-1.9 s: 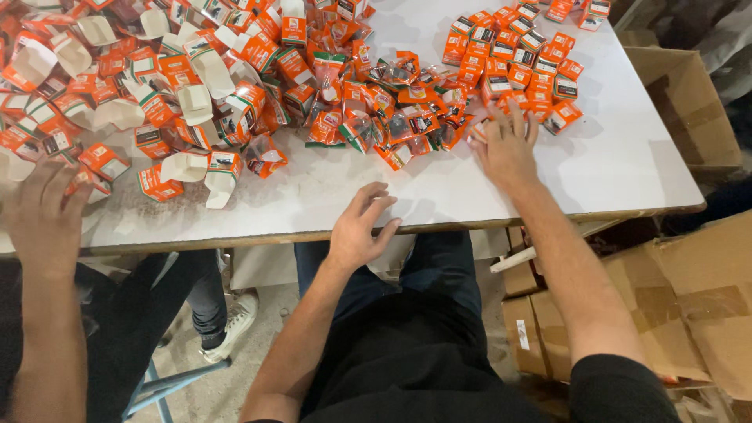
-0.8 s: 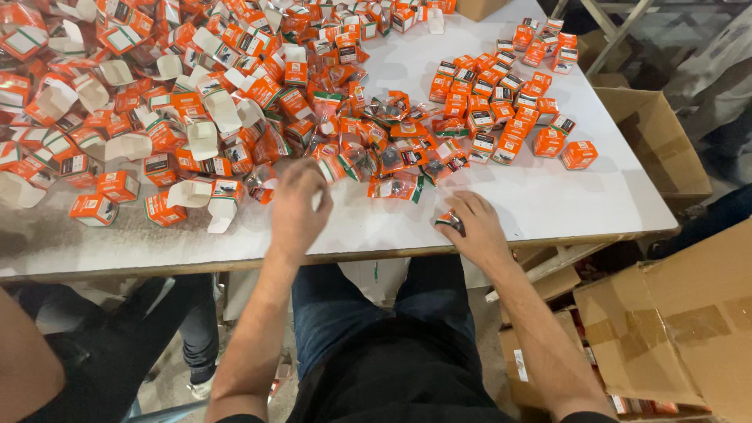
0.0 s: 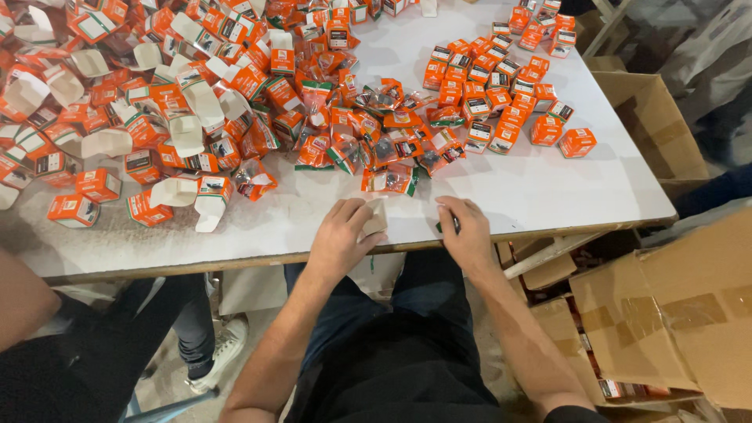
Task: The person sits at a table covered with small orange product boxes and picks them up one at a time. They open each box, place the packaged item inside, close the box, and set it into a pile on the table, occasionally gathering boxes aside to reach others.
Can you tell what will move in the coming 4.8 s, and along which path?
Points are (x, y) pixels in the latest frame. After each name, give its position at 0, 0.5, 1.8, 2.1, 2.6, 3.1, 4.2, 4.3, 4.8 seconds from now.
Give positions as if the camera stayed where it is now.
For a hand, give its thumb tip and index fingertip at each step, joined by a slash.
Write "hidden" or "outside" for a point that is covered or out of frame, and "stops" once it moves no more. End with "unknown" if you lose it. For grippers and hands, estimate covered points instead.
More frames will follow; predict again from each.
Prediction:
small orange product box: (371, 219) (389, 227) (390, 222) stops
orange and clear plastic packet: (448, 223) (423, 221) (395, 222) (395, 224) (400, 223) (394, 224) hidden hidden hidden
left hand: (382, 236)/(371, 215) (371, 246)/(375, 225) (393, 247)/(388, 214) (389, 245)/(386, 212) (392, 244)/(390, 224) (390, 243)/(382, 226) (390, 239)/(371, 226) (390, 239)/(372, 222) (389, 237)/(384, 227)
right hand: (440, 208)/(441, 199) (404, 219)/(413, 197) (408, 228)/(402, 216) (396, 215)/(399, 203) (400, 238)/(406, 209) (397, 238)/(400, 206) (407, 229)/(390, 213) (403, 234)/(390, 215) (398, 240)/(386, 220)

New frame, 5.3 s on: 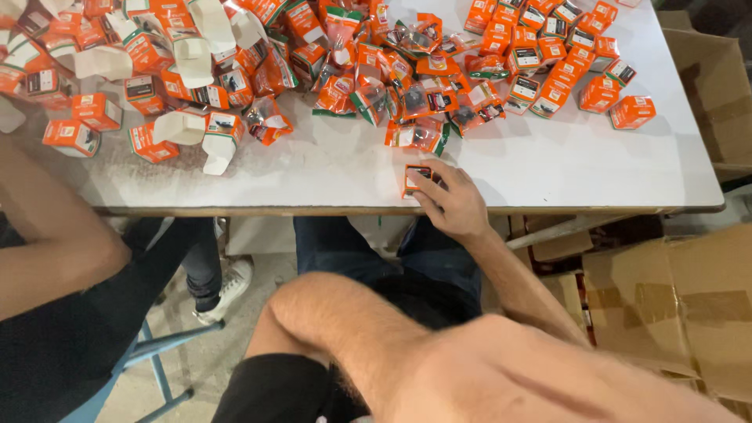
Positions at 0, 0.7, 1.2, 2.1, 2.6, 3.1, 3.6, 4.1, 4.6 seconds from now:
small orange product box: (417, 180) (419, 180) (420, 179) (419, 179) (433, 176) (516, 110) stops
orange and clear plastic packet: (417, 135) (417, 135) (417, 135) (417, 135) (417, 135) (417, 135) (415, 172) (430, 183) (435, 165)
left hand: (603, 380)/(622, 346) (568, 299)/(529, 258) (522, 249)/(483, 237) (565, 285)/(552, 250) (527, 323)/(537, 276) (289, 139)/(285, 130) outside (397, 177)/(398, 167) (414, 194)/(393, 181)
right hand: (417, 195)/(412, 173) (417, 195)/(413, 172) (420, 193)/(416, 170) (420, 193)/(415, 170) (436, 188)/(437, 164) (452, 117)/(453, 104) (417, 181)/(418, 162) (413, 177)/(426, 154) (423, 165)/(434, 149)

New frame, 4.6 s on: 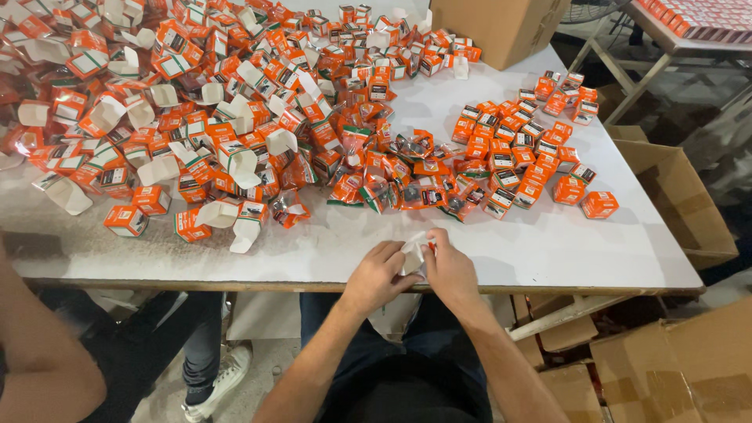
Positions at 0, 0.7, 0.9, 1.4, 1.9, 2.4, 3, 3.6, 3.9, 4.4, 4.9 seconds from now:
small orange product box: (412, 257) (409, 248) (407, 253) (405, 253) (406, 253) (398, 250) (406, 253) (408, 258) stops
orange and clear plastic packet: (431, 248) (410, 241) (408, 255) (404, 255) (405, 248) (400, 252) hidden hidden hidden hidden hidden
left hand: (414, 275)/(395, 262) (411, 275)/(404, 234) (410, 278)/(404, 238) (407, 273)/(396, 240) (401, 274)/(406, 254) (397, 268)/(395, 257) (402, 270)/(401, 251) (402, 275)/(394, 249) (403, 275)/(393, 250) (405, 275)/(394, 252) (407, 276)/(403, 263)
right hand: (422, 249)/(431, 235) (423, 275)/(410, 252) (415, 268)/(406, 248) (407, 271)/(412, 252) (407, 274)/(413, 251) (409, 270)/(413, 238) (413, 268)/(409, 249) (412, 273)/(408, 251) (414, 267)/(409, 254) (413, 269)/(411, 257) (415, 277)/(411, 264)

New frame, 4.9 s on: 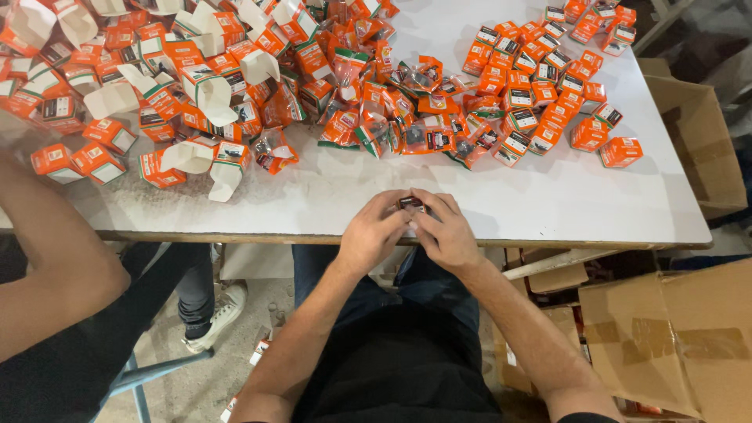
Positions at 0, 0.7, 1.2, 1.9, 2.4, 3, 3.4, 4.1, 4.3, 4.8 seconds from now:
small orange product box: (410, 208) (532, 163) (539, 168) stops
small orange product box: (229, 162) (234, 154) (227, 174) (364, 205) (374, 204) (405, 214) (400, 201) stops
orange and clear plastic packet: (274, 152) (274, 152) (281, 177) (427, 278) (473, 387) (418, 222) (416, 204) (414, 203) (403, 200) (398, 197)
left hand: (405, 225)/(402, 212) (245, 175)/(243, 140) (228, 178)/(215, 171) (356, 205)/(350, 188) (366, 201)/(363, 187) (391, 201)/(384, 205) (402, 218)/(385, 204) (404, 227)/(397, 174) (405, 224)/(399, 185) (400, 221)/(396, 188)
right hand: (413, 226)/(410, 212) (478, 171)/(480, 152) (266, 177)/(267, 155) (425, 254)/(416, 235) (474, 343)/(479, 358) (418, 207)/(428, 187) (415, 190)/(420, 183) (420, 221)/(420, 197) (406, 218)/(400, 198) (402, 217)/(399, 200)

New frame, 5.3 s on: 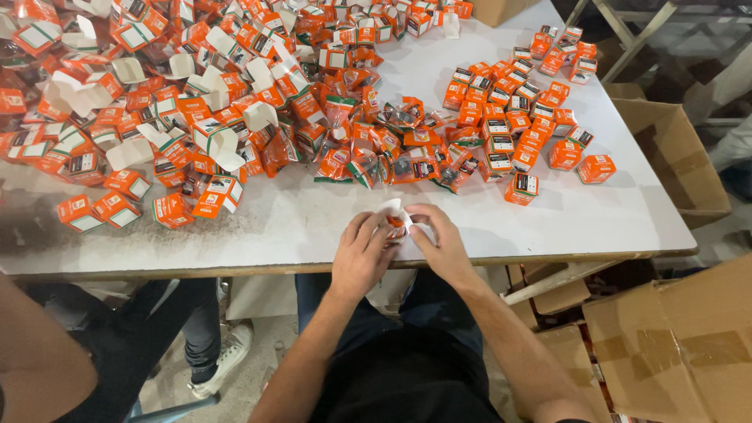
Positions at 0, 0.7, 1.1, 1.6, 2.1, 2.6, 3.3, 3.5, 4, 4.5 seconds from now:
small orange product box: (394, 226) (393, 229) (396, 233) (394, 231) (497, 155) (514, 153) stops
small orange product box: hidden hidden hidden hidden hidden hidden (362, 107) (367, 106) (393, 241) (401, 242)
orange and clear plastic packet: hidden hidden hidden hidden hidden (458, 150) (417, 244) (417, 245) (417, 248) (425, 243)
left hand: (394, 249)/(390, 224) (392, 250)/(389, 235) (392, 250)/(379, 226) (389, 250)/(389, 241) (390, 252)/(385, 234) (380, 213)/(376, 199) (362, 98)/(377, 77) (368, 99)/(370, 87) (390, 242)/(382, 235) (391, 234)/(381, 232)
right hand: (408, 230)/(404, 211) (401, 238)/(398, 224) (402, 246)/(395, 227) (404, 254)/(398, 238) (484, 167)/(488, 139) (442, 152)/(442, 130) (405, 244)/(405, 236) (406, 244)/(396, 234) (394, 249)/(410, 226) (409, 238)/(414, 219)

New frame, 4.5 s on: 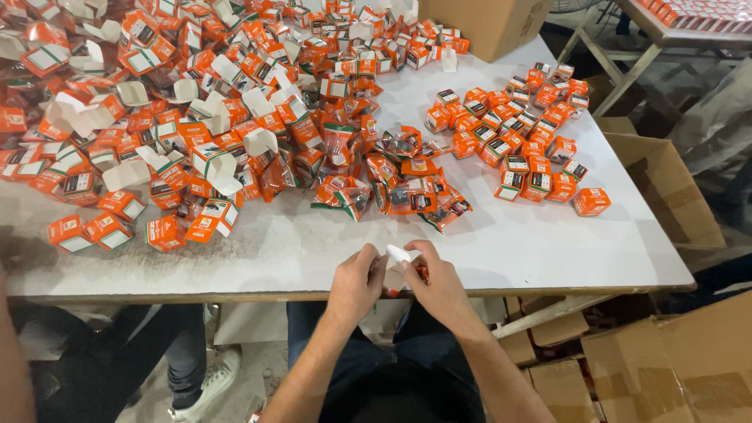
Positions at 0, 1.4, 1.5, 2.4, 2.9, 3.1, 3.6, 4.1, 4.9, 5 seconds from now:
small orange product box: (396, 270) (389, 253) (388, 253) (389, 253) (395, 262) (397, 263) (407, 267) (517, 200) stops
small orange product box: (213, 220) (213, 220) (213, 220) (213, 220) (213, 220) (213, 220) (213, 220) (240, 223) (367, 254) (376, 261)
orange and clear plastic packet: (421, 271) (391, 251) (391, 253) (388, 252) hidden hidden hidden hidden hidden hidden
orange and clear plastic packet: (412, 199) (412, 199) (412, 199) (412, 199) (412, 199) (412, 199) (412, 199) (395, 196) (406, 251) (406, 251)
left hand: (387, 261)/(376, 259) (396, 272)/(384, 239) (395, 272)/(386, 243) (386, 275)/(385, 259) (391, 279)/(380, 254) (392, 280)/(381, 255) (381, 280)/(380, 262) (234, 228)/(243, 205) (361, 249)/(366, 228) (372, 254)/(376, 232)
right hand: (405, 266)/(410, 247) (406, 264)/(394, 249) (403, 261)/(394, 248) (398, 272)/(397, 251) (401, 280)/(396, 256) (400, 275)/(399, 257) (415, 285)/(414, 272) (397, 211)/(395, 185) (424, 250)/(424, 247) (412, 258)/(417, 254)

